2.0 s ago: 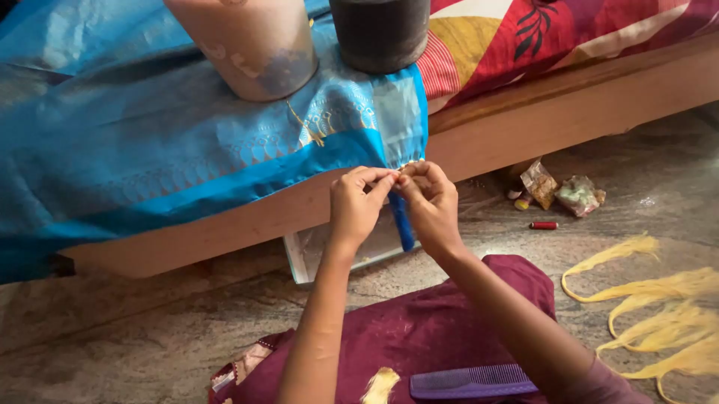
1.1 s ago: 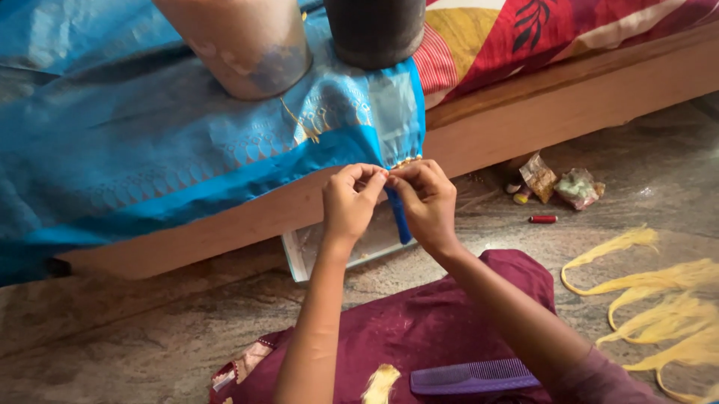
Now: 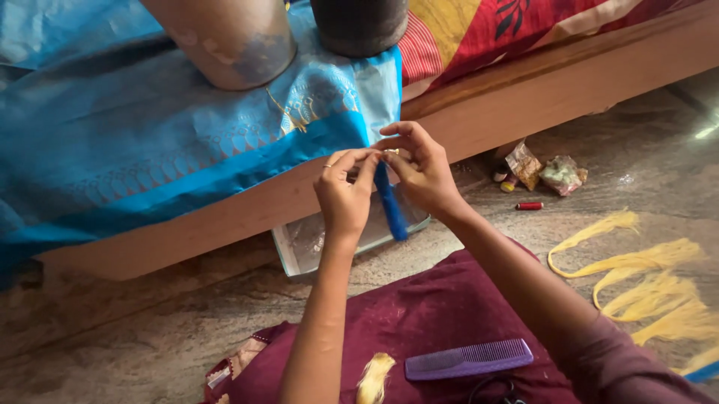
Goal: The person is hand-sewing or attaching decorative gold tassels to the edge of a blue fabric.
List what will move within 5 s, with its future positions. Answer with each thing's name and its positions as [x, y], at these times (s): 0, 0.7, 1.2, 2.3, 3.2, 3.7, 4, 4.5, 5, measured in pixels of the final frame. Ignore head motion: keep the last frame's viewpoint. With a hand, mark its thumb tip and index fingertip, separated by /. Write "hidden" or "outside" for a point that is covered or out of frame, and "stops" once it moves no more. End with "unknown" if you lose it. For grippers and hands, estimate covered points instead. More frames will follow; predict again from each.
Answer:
blue thread tassel: [390, 204] [379, 197] [382, 204] [394, 198] [379, 200] [380, 195] [378, 200] [382, 197] [378, 194]
left hand: [376, 154]/[374, 152] [368, 154]/[365, 155] [371, 154]/[370, 155] [356, 128]/[377, 149] [373, 166]/[369, 164] [373, 166]/[368, 162] [372, 168]/[366, 163] [373, 168]/[369, 165] [371, 172]/[365, 170]
right hand: [384, 153]/[384, 138] [388, 155]/[385, 153] [384, 161]/[381, 156] [400, 135]/[396, 136] [396, 174]/[397, 169] [381, 168]/[383, 161] [378, 161]/[382, 158] [402, 161]/[407, 154] [462, 206]/[461, 204]

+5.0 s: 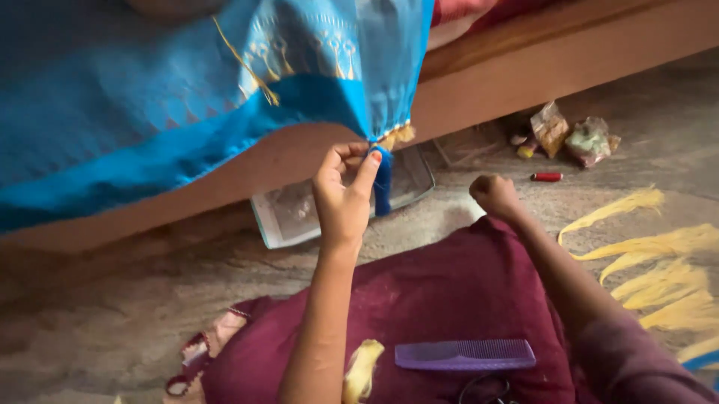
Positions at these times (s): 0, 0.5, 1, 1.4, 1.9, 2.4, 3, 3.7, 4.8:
blue thread tassel: [382, 183] [391, 174] [416, 167] [424, 165] [419, 169] [409, 167] [397, 178] [399, 187] [393, 189]
thin metal crochet hook: hidden hidden hidden hidden hidden [476, 152] [431, 136] [415, 132] [410, 134]
left hand: [375, 155]/[368, 151] [386, 170]/[380, 167] [415, 170]/[408, 167] [422, 166]/[415, 167] [418, 168]/[411, 170] [405, 165]/[400, 165] [384, 145]/[382, 141] stops
right hand: [473, 189]/[472, 187] [457, 135]/[457, 130] [448, 128]/[448, 123] [448, 133]/[449, 128] [457, 139]/[448, 129] [483, 159]/[471, 153] [426, 140]/[427, 128] [431, 127]/[432, 123] [423, 126]/[424, 125]

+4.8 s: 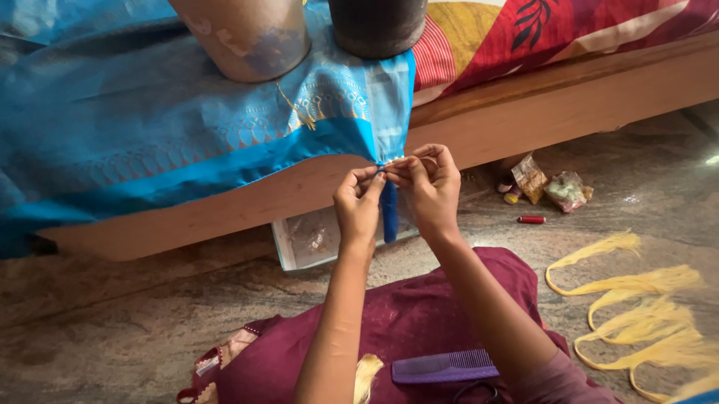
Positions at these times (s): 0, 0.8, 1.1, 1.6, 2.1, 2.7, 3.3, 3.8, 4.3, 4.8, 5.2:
thin metal crochet hook: [402, 162] [404, 162] [404, 162] [403, 163] [403, 161] [403, 163] [450, 356] [431, 351] [405, 345] stops
right hand: [413, 155]/[414, 155] [420, 155]/[420, 155] [417, 157]/[418, 155] [416, 157]/[417, 156] [414, 156]/[414, 155] [409, 161]/[409, 159] [437, 328]/[445, 340] [392, 171]/[398, 162] [408, 154]/[410, 150] [399, 181]/[396, 178] [397, 169]/[390, 166]

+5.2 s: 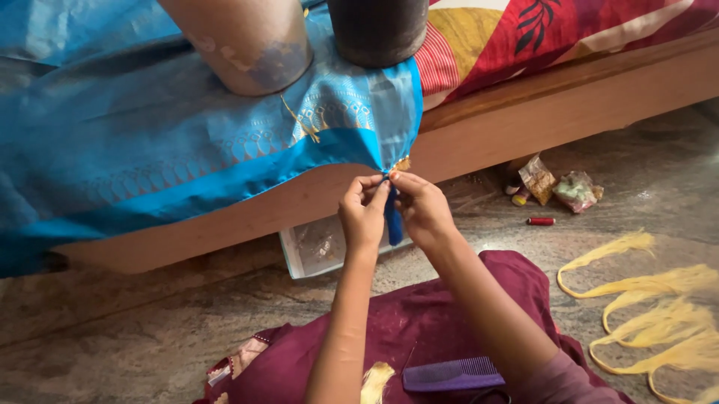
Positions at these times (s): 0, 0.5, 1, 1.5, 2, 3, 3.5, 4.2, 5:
left hand: [385, 183]/[383, 181] [389, 176]/[378, 153] [391, 176]/[396, 156] [390, 179]/[393, 176] [375, 171]/[374, 172] [382, 172]/[380, 172] [396, 171]/[393, 168] [372, 173]/[363, 161] [368, 175]/[362, 166]
right hand: [398, 175]/[391, 172] [399, 171]/[394, 170] [398, 172]/[392, 171] [405, 174]/[401, 171] [408, 172]/[404, 171] [412, 162]/[417, 156] [394, 158]/[398, 142] [390, 179]/[388, 178] [394, 174]/[396, 175]

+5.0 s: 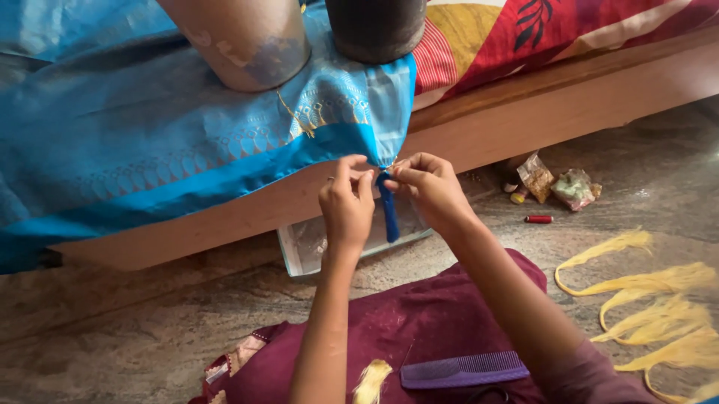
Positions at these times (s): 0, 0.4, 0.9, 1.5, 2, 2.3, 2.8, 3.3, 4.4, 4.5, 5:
left hand: [369, 170]/[364, 160] [369, 178]/[367, 181] [364, 178]/[363, 181] [358, 172]/[356, 175] [366, 172]/[366, 175] [364, 171]/[364, 174] [364, 171]/[366, 177] [363, 166]/[371, 176] [381, 180]/[379, 179] stops

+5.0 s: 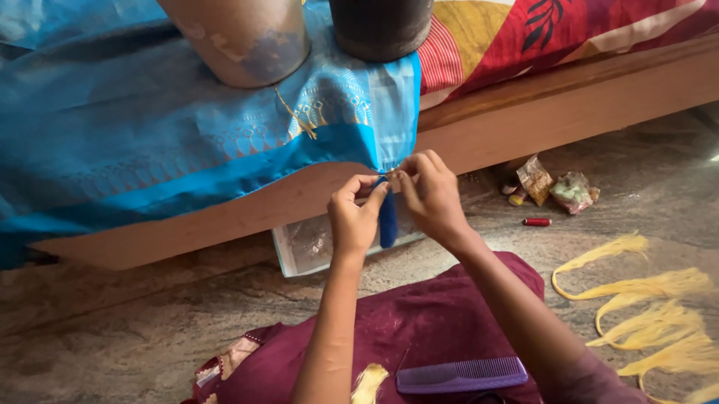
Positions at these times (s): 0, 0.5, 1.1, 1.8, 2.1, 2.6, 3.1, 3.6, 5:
blue thread tassel: [386, 214] [390, 224] [385, 221] [390, 203] [385, 204] [389, 218] [390, 222] [388, 221] [372, 198]
thin metal crochet hook: [404, 356] [404, 356] [404, 356] [403, 356] [402, 356] [404, 257] [393, 218] [415, 230] [417, 349]
left hand: [386, 184]/[383, 182] [386, 183]/[380, 182] [384, 184]/[383, 180] [389, 176]/[383, 171] [384, 176]/[380, 171] [385, 188]/[384, 185] [384, 190]/[384, 185] [385, 190]/[380, 184] [322, 248]/[322, 244]
right hand: [399, 173]/[404, 168] [391, 173]/[392, 171] [393, 172]/[399, 174] [418, 288]/[406, 285] [419, 347]/[406, 348] [403, 231]/[402, 234] [391, 217]/[391, 220] [421, 210]/[418, 211] [427, 352]/[433, 351]

